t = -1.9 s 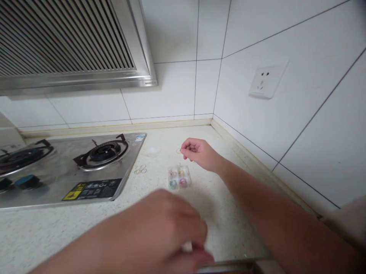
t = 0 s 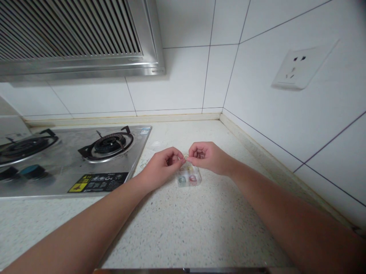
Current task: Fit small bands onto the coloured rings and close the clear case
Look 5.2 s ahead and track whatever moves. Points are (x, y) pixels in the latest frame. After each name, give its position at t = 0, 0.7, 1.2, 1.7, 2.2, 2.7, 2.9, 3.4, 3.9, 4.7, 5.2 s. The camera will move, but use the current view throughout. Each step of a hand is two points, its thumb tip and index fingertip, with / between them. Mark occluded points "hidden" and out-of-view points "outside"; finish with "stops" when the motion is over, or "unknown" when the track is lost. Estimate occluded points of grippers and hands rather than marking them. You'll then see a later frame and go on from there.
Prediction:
small yellow ring: (186, 158) (185, 158) (185, 158) (185, 158) (185, 158) (184, 157) (184, 157) (185, 156) (185, 159) (189, 157) (190, 167)
right hand: (187, 161)/(191, 160) (187, 161)/(190, 161) (187, 160)/(188, 160) (188, 159)/(189, 159) (186, 162)/(189, 159) (187, 159)/(187, 160) (186, 159)/(187, 160) (187, 159)/(187, 160) (187, 163)/(190, 160) (188, 158)/(190, 158) (193, 165)/(192, 166)

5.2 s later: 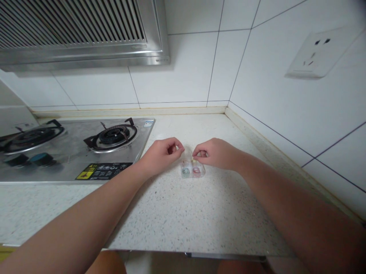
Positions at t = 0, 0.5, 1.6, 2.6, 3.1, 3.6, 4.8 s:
small pale blue-green ring: hidden hidden (155, 149) (184, 149) (187, 148) stops
left hand: (183, 151)/(182, 152) (151, 142)/(151, 143) (157, 149)/(157, 150) (181, 148)/(182, 146) (182, 149)/(184, 147) (186, 149)/(186, 147) (186, 149)/(187, 149)
right hand: (197, 158)/(195, 159) (199, 151)/(198, 152) (196, 151)/(195, 152) (186, 151)/(187, 151) (190, 149)/(192, 148) (191, 151)/(191, 151) (191, 148)/(192, 149)

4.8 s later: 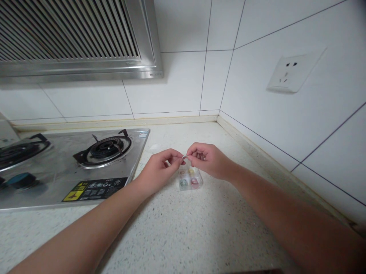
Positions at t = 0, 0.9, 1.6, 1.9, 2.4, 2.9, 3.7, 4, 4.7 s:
small pale blue-green ring: (185, 158) (185, 162) (180, 161) (179, 162) (178, 162) (181, 155) (184, 158) (185, 173) (185, 183)
left hand: (183, 160)/(184, 161) (184, 160)/(181, 162) (184, 159)/(183, 163) (183, 161)/(182, 165) (182, 161)/(183, 165) (184, 156)/(181, 159) (185, 159)/(183, 163) (175, 154)/(176, 158) (170, 153)/(170, 157)
right hand: (188, 159)/(188, 160) (188, 160)/(191, 161) (191, 155)/(192, 159) (190, 156)/(191, 160) (190, 157)/(191, 160) (190, 156)/(190, 159) (187, 160)/(187, 161) (187, 172)/(188, 173) (193, 183)/(190, 184)

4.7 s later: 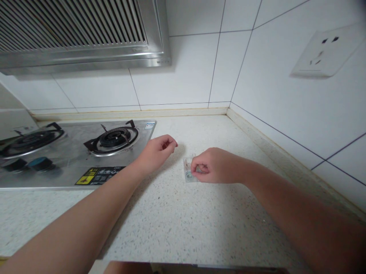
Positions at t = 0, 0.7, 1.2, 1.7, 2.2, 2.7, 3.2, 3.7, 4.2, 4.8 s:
small pink ring: hidden hidden (154, 157) (155, 156) (167, 150) (171, 153) (171, 154) (171, 154) (171, 153) (186, 154)
left hand: (176, 144)/(176, 148) (156, 145)/(156, 146) (152, 154)/(152, 155) (153, 156)/(154, 156) (164, 151)/(166, 152) (168, 155)/(169, 155) (168, 155)/(169, 155) (168, 155)/(170, 155) (167, 155)/(168, 155) (185, 154)/(185, 157)
right hand: (199, 175)/(196, 176) (198, 160)/(198, 161) (200, 158)/(199, 160) (200, 159)/(199, 160) (199, 159)/(197, 159) (196, 168)/(183, 163) (193, 168)/(186, 166) (191, 169)/(190, 168) (194, 162)/(191, 161) (190, 154)/(189, 154)

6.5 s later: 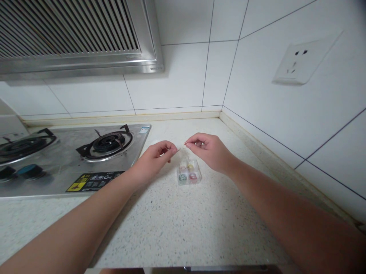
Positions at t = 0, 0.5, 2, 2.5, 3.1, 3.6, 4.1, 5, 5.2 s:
small pink ring: (186, 146) (185, 142) (188, 143) (181, 149) (179, 155) (182, 165) stops
left hand: (177, 150)/(176, 153) (174, 143)/(173, 148) (179, 163)/(178, 166) (181, 152)/(178, 154) (175, 154)/(176, 157) (164, 150)/(163, 153) (151, 152)/(151, 153) (141, 160)/(143, 160) (141, 160)/(141, 160)
right hand: (187, 145)/(186, 146) (186, 142)/(184, 144) (187, 142)/(185, 146) (182, 149)/(181, 150) (182, 157)/(182, 158) (185, 164)/(185, 166) (188, 160)/(189, 163) (190, 158)/(191, 160) (190, 157)/(191, 160)

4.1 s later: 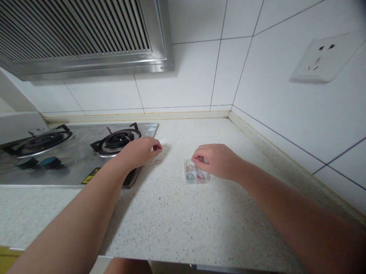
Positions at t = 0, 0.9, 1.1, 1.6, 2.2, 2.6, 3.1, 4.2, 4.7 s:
small pale green ring: hidden (151, 159) (152, 159) (173, 155) (189, 154) (189, 153) (189, 152) (190, 154) (190, 155)
left hand: (160, 150)/(160, 151) (150, 158)/(151, 158) (150, 158)/(149, 158) (174, 154)/(170, 154) (190, 156)/(186, 157) (189, 154)/(186, 156) (188, 151)/(185, 158) (189, 155)/(187, 158) (189, 157)/(186, 158)
right hand: (196, 160)/(197, 163) (199, 158)/(199, 160) (198, 157)/(199, 160) (196, 157)/(194, 158) (190, 158)/(192, 156) (191, 154)/(191, 155) (192, 153)/(191, 155) (192, 155)/(193, 155) (192, 159)/(195, 158)

